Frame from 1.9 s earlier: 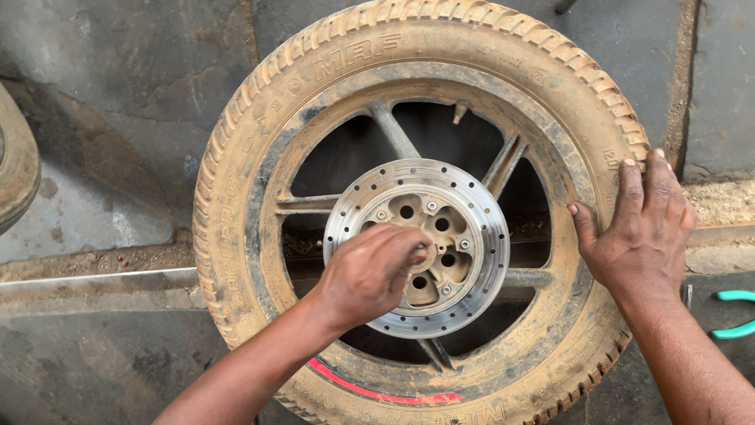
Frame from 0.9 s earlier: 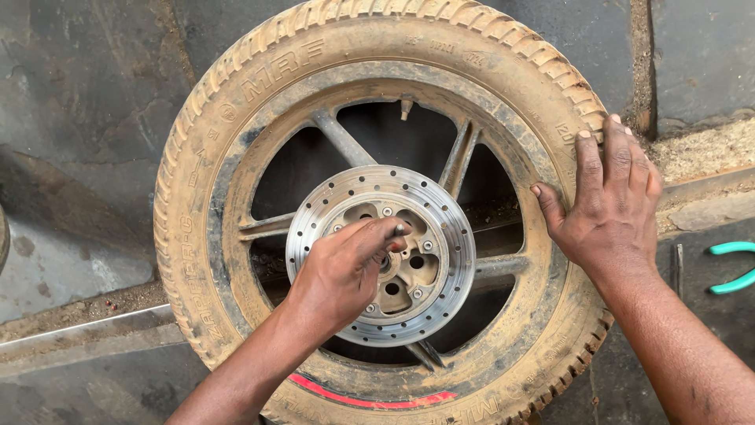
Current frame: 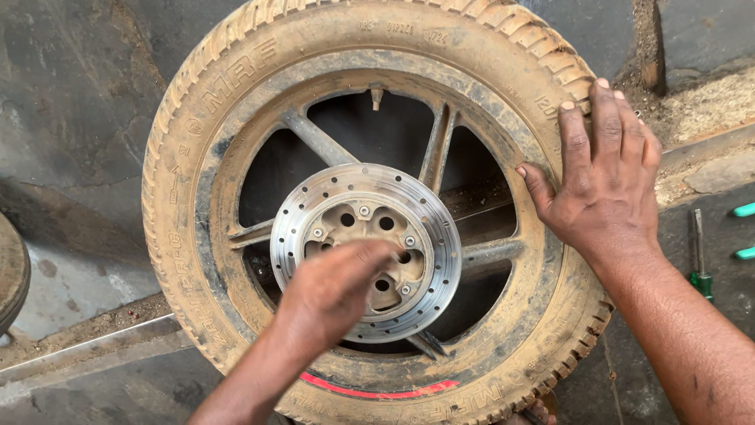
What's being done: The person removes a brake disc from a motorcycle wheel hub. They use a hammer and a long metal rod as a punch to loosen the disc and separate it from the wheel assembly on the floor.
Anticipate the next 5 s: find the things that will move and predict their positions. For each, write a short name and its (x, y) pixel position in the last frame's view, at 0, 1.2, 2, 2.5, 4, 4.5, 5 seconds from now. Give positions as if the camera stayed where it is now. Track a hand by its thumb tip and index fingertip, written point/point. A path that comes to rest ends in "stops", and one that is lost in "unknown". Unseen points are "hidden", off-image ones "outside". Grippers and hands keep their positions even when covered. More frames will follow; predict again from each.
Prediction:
thin long metal nail-like rod: (389, 254) (400, 255) (262, 241) (274, 290) (470, 277) (398, 253) (370, 236)
left hand: (386, 255)/(401, 246) (380, 261)/(407, 248) (207, 232)/(212, 226) (224, 294)/(218, 287) (290, 261)/(259, 239) (288, 255)/(262, 233) (290, 256)/(266, 233)
right hand: (530, 170)/(568, 108) (536, 170)/(577, 106) (551, 171)/(589, 111) (553, 148)/(602, 105) (509, 270)/(535, 239) (421, 247)/(424, 221) (382, 236)/(370, 225)

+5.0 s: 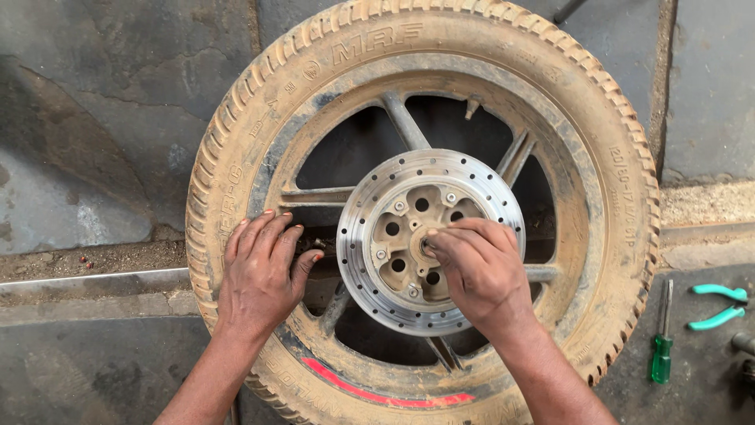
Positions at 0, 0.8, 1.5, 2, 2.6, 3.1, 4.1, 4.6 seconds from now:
thin long metal nail-like rod: (429, 244) (432, 244) (471, 250) (473, 252) (440, 244) (432, 245) (517, 330) (500, 309)
left hand: (316, 254)/(296, 226) (317, 254)/(297, 228) (317, 255)/(299, 230) (317, 253)/(298, 231) (318, 253)/(299, 230) (319, 250)/(300, 228) (314, 236)/(296, 215) (313, 233)/(297, 214)
right hand: (439, 248)/(434, 234) (443, 252)/(436, 243) (499, 262)/(513, 241) (504, 260)/(510, 245) (451, 246)/(444, 234) (452, 250)/(432, 238) (504, 233)/(509, 235) (514, 230)/(506, 231)

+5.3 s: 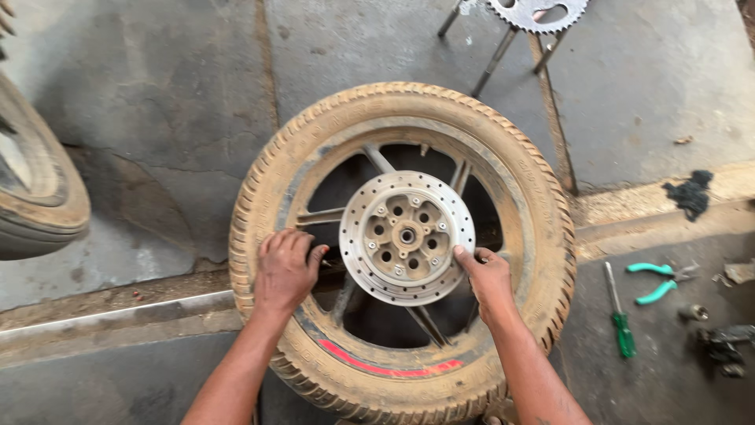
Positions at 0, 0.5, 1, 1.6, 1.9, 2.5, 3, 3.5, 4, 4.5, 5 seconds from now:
thin long metal nail-like rod: (477, 312) (475, 317) (486, 350) (453, 361) (456, 365) (472, 352) (435, 303) (451, 330) (471, 363) (474, 363) (549, 339)
left hand: (325, 247)/(309, 237) (324, 246)/(309, 236) (325, 246)/(309, 235) (329, 248)/(314, 239) (329, 242)/(314, 234) (331, 241)/(317, 231) (334, 236)/(320, 225) (324, 243)/(311, 235) (332, 251)/(317, 240) (329, 253)/(314, 249) (314, 241)/(302, 233)
right hand: (459, 249)/(461, 253) (470, 255)/(468, 250) (420, 301)/(432, 265) (388, 333)/(395, 292) (399, 348)/(394, 303) (403, 317)/(408, 291) (406, 288)/(409, 270) (399, 310)/(399, 281) (399, 332)/(404, 300) (407, 329)/(413, 302) (588, 266)/(633, 267)

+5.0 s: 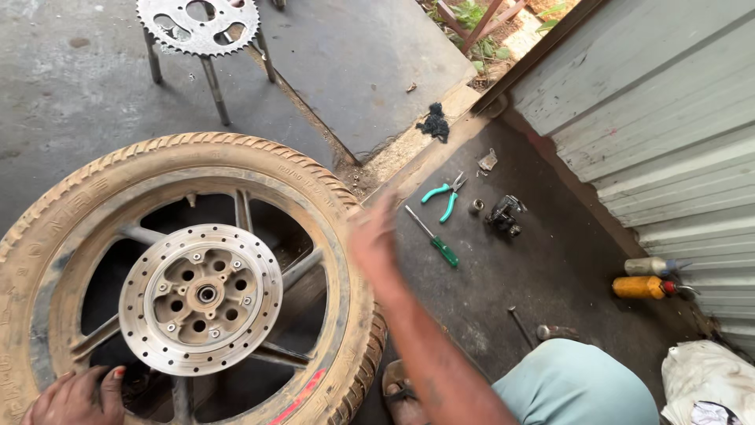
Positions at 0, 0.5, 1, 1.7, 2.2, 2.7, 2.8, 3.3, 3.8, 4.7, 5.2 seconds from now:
thin long metal nail-like rod: (369, 299) (408, 242) (401, 249) hidden hidden (322, 265) (307, 265) (255, 372) outside outside outside
left hand: (119, 371)/(96, 375) (117, 373)/(96, 379) (107, 378)/(85, 385) (104, 378)/(83, 388) (121, 363)/(102, 369) (123, 370)/(105, 371) (118, 372)/(98, 375) (115, 373)/(97, 376) (117, 374)/(94, 374) (110, 371)/(95, 367) (105, 375)/(91, 371)
right hand: (363, 223)/(395, 201) (435, 192)/(474, 189) (426, 196)/(468, 195) (325, 242)/(332, 222) (318, 267)/(334, 238) (321, 260)/(315, 238) (298, 257)/(294, 229) (232, 397)/(205, 308) outside/(172, 369) outside/(206, 406) outside

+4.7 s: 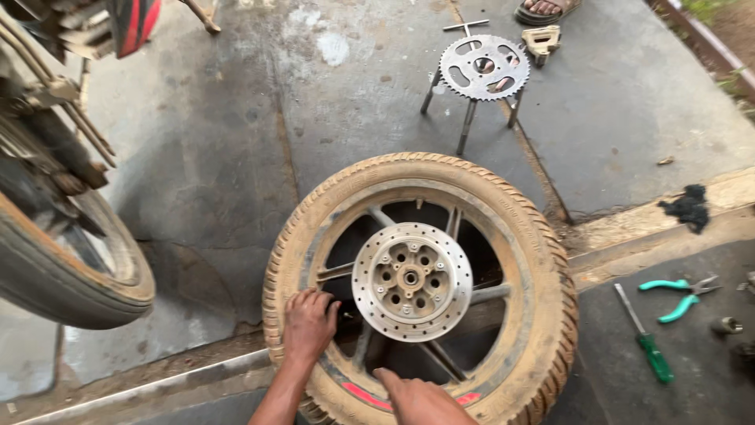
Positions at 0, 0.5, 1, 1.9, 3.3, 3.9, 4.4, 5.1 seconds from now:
thin long metal nail-like rod: (393, 382) (383, 381) (400, 340) (409, 337) (404, 361) (409, 352) (409, 352) (424, 334)
right hand: (399, 403)/(384, 363) (392, 401)/(397, 393) (404, 354)/(411, 350) (410, 352)/(416, 337) (406, 383)/(407, 348) (410, 369)/(411, 339) (409, 369)/(411, 343) (421, 339)/(423, 337)

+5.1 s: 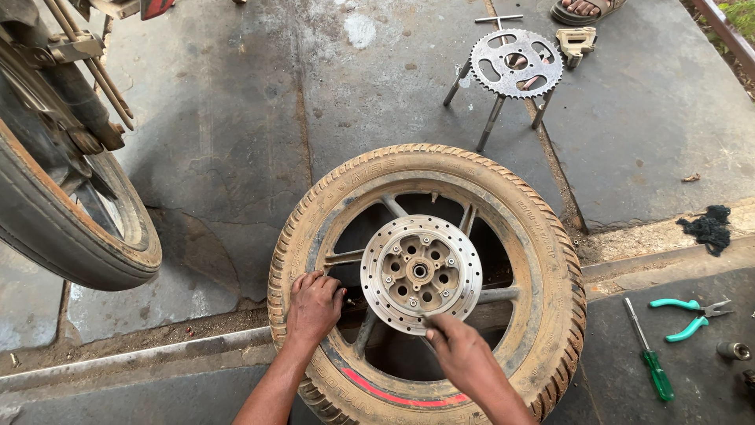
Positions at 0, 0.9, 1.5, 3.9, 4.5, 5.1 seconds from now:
thin long metal nail-like rod: (431, 327) (471, 296) (490, 315) hidden hidden hidden
thick dark metal punch rod: hidden hidden outside outside outside (199, 351)
left hand: (342, 290)/(336, 285) (341, 295)/(336, 289) (341, 302)/(334, 296) (316, 300)/(310, 286) outside (250, 342)/(247, 334)
right hand: (427, 332)/(429, 329) (470, 301)/(477, 282) (518, 285)/(510, 282) (545, 299)/(574, 311) (524, 298)/(569, 284) (526, 298)/(570, 283)

